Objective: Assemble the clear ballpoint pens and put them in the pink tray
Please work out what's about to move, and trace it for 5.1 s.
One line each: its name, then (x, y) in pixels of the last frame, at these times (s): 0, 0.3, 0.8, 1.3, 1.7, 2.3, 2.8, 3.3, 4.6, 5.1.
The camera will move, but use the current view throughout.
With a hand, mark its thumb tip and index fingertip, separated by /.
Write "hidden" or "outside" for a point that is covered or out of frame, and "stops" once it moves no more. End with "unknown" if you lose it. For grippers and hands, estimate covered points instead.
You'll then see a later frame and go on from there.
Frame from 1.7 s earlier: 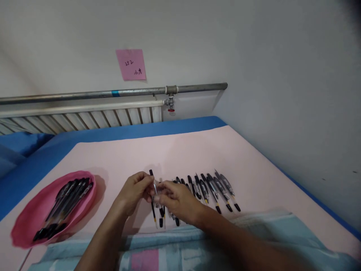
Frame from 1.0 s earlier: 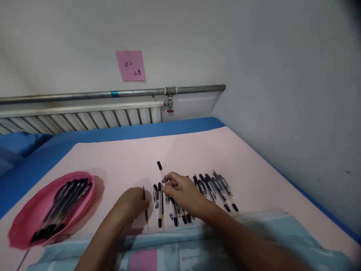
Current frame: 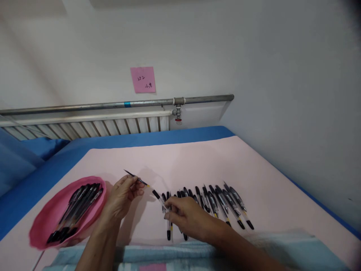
clear pen barrel with black grip: (166, 208) (166, 208) (166, 209) (166, 210) (166, 209) (166, 210) (169, 208) (175, 196) (168, 210) (168, 209)
black ink refill: (140, 180) (140, 181) (139, 182) (139, 182) (139, 183) (139, 184) (156, 191) hidden hidden hidden
clear pen cap with black clip: (164, 200) (164, 200) (164, 200) (164, 200) (164, 200) (164, 200) (164, 200) (164, 203) (157, 204) (157, 204)
small silver pen tip: hidden hidden hidden hidden hidden hidden hidden hidden (145, 183) (153, 185)
left hand: (138, 176)/(137, 177) (138, 177)/(136, 180) (138, 178)/(135, 180) (138, 178)/(136, 180) (138, 179)/(136, 180) (138, 178)/(136, 181) (153, 190)/(156, 190) (164, 209)/(167, 211) (145, 180)/(144, 181) (152, 182)/(152, 182)
right hand: (167, 214)/(165, 213) (167, 214)/(165, 213) (169, 214)/(166, 216) (169, 215)/(166, 216) (169, 214)/(166, 215) (169, 216)/(167, 217) (170, 211)/(170, 214) (174, 199)/(174, 201) (169, 215)/(173, 219) (168, 213)/(169, 217)

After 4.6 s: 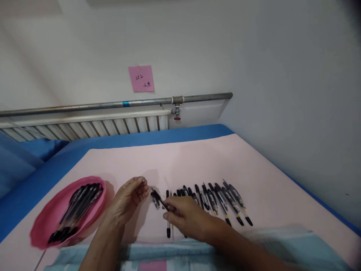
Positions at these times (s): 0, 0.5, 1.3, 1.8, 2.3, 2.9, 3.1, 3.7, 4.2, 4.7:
small silver pen tip: (143, 181) (152, 184) (154, 181) (154, 183) (156, 183) (155, 184) (154, 183) (155, 184) (155, 186) (154, 186)
left hand: (143, 179)/(143, 180) (150, 181)/(151, 181) (154, 181)/(156, 182) (154, 180)/(155, 182) (156, 182)/(158, 183) (156, 182)/(157, 184) (155, 180)/(157, 185) (156, 181)/(157, 187) stops
right hand: (168, 213)/(171, 217) (167, 212)/(168, 215) (166, 213)/(161, 214) (165, 213)/(160, 214) (165, 213)/(161, 213) (166, 213)/(162, 214) (165, 213)/(165, 216) (166, 212)/(163, 214) (165, 214)/(162, 216) (164, 215)/(162, 218)

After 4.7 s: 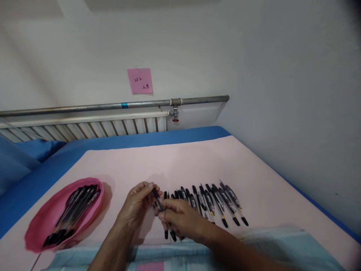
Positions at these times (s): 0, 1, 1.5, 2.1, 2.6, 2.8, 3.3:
clear pen barrel with black grip: (164, 212) (165, 210) (164, 210) (164, 217) (173, 198) (170, 201) (162, 215)
clear pen cap with black clip: (154, 205) hidden hidden hidden (152, 202) (149, 197) (146, 186)
left hand: (154, 184)/(154, 188) (153, 182)/(158, 183) (153, 182)/(157, 184) (151, 183)/(153, 185) (154, 198)/(150, 202) (153, 193)/(149, 199) (143, 181)/(144, 182)
right hand: (162, 216)/(160, 219) (164, 212)/(155, 214) (163, 213)/(159, 217) (163, 216)/(158, 218) (170, 196)/(163, 196) (168, 203)/(162, 205) (162, 220)/(157, 222)

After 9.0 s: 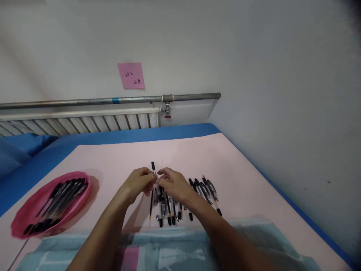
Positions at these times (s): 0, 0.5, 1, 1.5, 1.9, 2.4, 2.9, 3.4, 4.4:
clear pen barrel with black grip: (157, 181) (172, 171) (163, 184) (160, 192) (161, 192) (160, 191) (160, 191) (161, 191) (169, 186)
black ink refill: (151, 206) (151, 206) (140, 171) (137, 169) (135, 168) (136, 169) (136, 169) (139, 171) hidden
left hand: (156, 174)/(154, 180) (148, 204)/(148, 205) (143, 171)/(141, 174) (139, 167)/(137, 169) (137, 165)/(135, 168) (138, 166)/(136, 169) (138, 166)/(136, 169) (140, 169)/(140, 172) (152, 217)/(156, 221)
right hand: (158, 182)/(156, 177) (171, 172)/(170, 170) (162, 185)/(160, 184) (162, 194)/(158, 195) (164, 194)/(160, 196) (163, 194)/(162, 197) (163, 194)/(162, 197) (163, 194)/(160, 197) (166, 184)/(163, 181)

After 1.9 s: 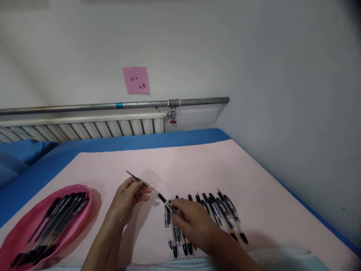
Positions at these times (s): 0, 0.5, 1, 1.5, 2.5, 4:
clear pen barrel with black grip: (173, 213) (173, 212) (173, 212) (173, 213) (183, 205) (172, 215)
small silver pen tip: (170, 244) (170, 244) (170, 244) (170, 244) hidden (155, 183)
left hand: (145, 180)/(142, 183) (147, 182)/(144, 185) (146, 182)/(143, 184) (149, 185)/(149, 187) (165, 246)/(170, 253) (155, 183)/(158, 184)
right hand: (177, 215)/(173, 218) (177, 216)/(175, 220) (176, 216)/(175, 220) (176, 216)/(173, 220) (179, 203)/(175, 199) (171, 218)/(169, 220)

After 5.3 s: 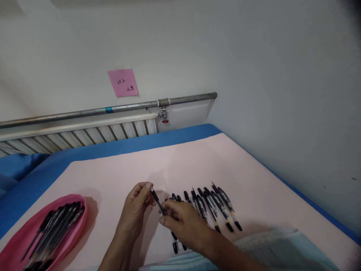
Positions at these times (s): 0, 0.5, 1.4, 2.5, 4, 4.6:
clear pen barrel with black grip: (165, 215) (165, 216) (166, 217) (164, 220) (180, 197) (169, 212)
clear pen cap with black clip: hidden hidden hidden hidden (163, 214) (146, 192)
left hand: (151, 184)/(153, 187) (154, 186)/(156, 192) (156, 188)/(156, 195) (154, 188)/(156, 192) (165, 208)/(160, 211) (149, 191)/(147, 194)
right hand: (163, 219)/(163, 219) (164, 219)/(167, 222) (164, 220)/(168, 223) (162, 224)/(154, 222) (177, 195)/(171, 194) (169, 214)/(169, 218)

